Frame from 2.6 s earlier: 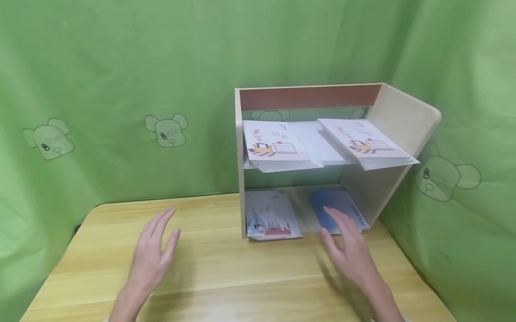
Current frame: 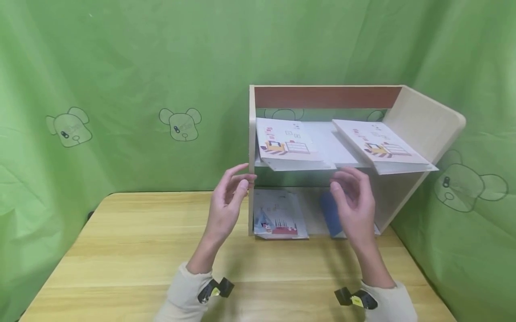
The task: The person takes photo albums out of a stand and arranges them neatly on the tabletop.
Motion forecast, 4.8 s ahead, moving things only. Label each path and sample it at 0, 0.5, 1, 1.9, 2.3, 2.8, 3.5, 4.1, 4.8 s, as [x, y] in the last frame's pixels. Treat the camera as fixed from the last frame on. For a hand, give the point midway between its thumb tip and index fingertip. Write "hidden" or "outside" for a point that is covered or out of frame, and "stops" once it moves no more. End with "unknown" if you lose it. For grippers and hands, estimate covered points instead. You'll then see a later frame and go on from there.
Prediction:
stack of white illustrated photo albums: [290, 142] [290, 142] [290, 142] [291, 143] [291, 143] [290, 145] [292, 146] [294, 154] [297, 159]
left hand: [260, 173] [262, 165] [269, 159] [277, 150] [277, 151] [279, 159] [277, 173] [278, 180] [277, 190]
right hand: [349, 176] [349, 169] [347, 161] [338, 154] [334, 156] [337, 161] [335, 170] [336, 177] [338, 185]

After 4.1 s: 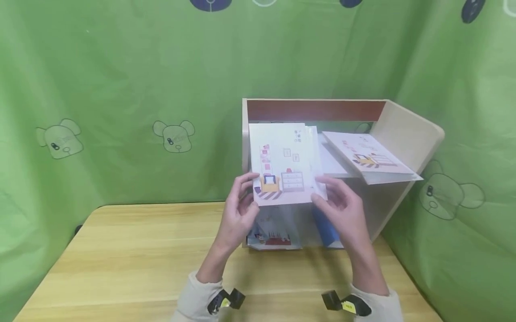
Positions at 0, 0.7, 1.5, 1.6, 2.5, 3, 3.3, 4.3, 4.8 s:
stack of white illustrated photo albums: [286, 164] [289, 169] [279, 170] [276, 171] [252, 179] [245, 180] [241, 179] [211, 179] [200, 178]
left hand: [271, 189] [270, 199] [256, 203] [253, 204] [229, 210] [221, 210] [217, 208] [188, 208] [177, 206]
right hand: [326, 185] [329, 193] [322, 196] [320, 196] [296, 201] [288, 201] [284, 201] [256, 200] [245, 198]

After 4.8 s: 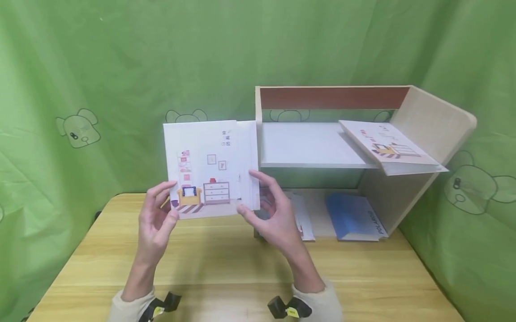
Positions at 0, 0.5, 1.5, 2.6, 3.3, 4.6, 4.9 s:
stack of white illustrated photo albums: [213, 169] [198, 167] [187, 169] [168, 172] [163, 175] [162, 184] [163, 187]
left hand: [189, 196] [177, 194] [167, 194] [148, 194] [144, 195] [146, 199] [149, 201]
right hand: [257, 189] [244, 187] [231, 186] [211, 190] [204, 192] [198, 198] [198, 201]

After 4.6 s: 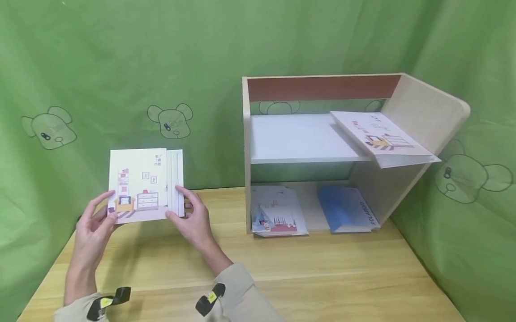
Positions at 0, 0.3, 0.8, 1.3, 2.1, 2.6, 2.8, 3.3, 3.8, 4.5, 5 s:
stack of white illustrated photo albums: [147, 185] [148, 188] [152, 191] [152, 197] [155, 204] [156, 208] [158, 209] [159, 210] [159, 211] stops
left hand: [130, 202] [133, 204] [137, 207] [137, 209] [141, 214] [145, 217] [146, 218] [147, 219] stops
right hand: [186, 199] [187, 201] [187, 205] [186, 208] [187, 214] [189, 217] [190, 218] [190, 218] [189, 219] [187, 221] [187, 224]

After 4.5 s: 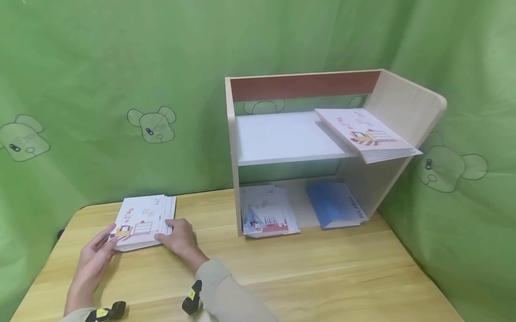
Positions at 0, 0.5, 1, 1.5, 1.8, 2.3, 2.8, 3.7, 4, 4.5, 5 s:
left hand: [133, 231] [132, 232] [132, 230] [130, 232] [129, 225] [139, 219] [143, 212] [161, 210] [169, 209] [186, 206] [210, 203]
right hand: [176, 227] [176, 230] [177, 230] [174, 226] [176, 223] [183, 214] [196, 212] [227, 207] [241, 203] [264, 198] [289, 197]

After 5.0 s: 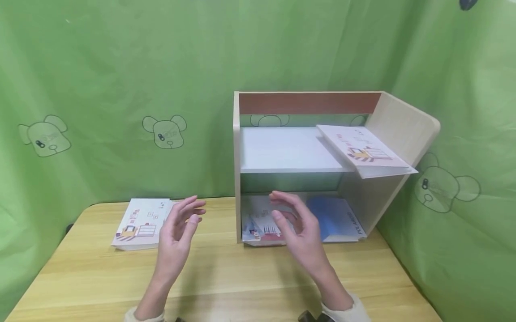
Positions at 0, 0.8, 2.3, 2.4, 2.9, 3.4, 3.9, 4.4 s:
left hand: [211, 206] [240, 207] [286, 197] [289, 196] [307, 194] [324, 192] [338, 191] [351, 178]
right hand: [286, 204] [310, 206] [357, 196] [359, 196] [372, 195] [383, 194] [395, 192] [409, 184]

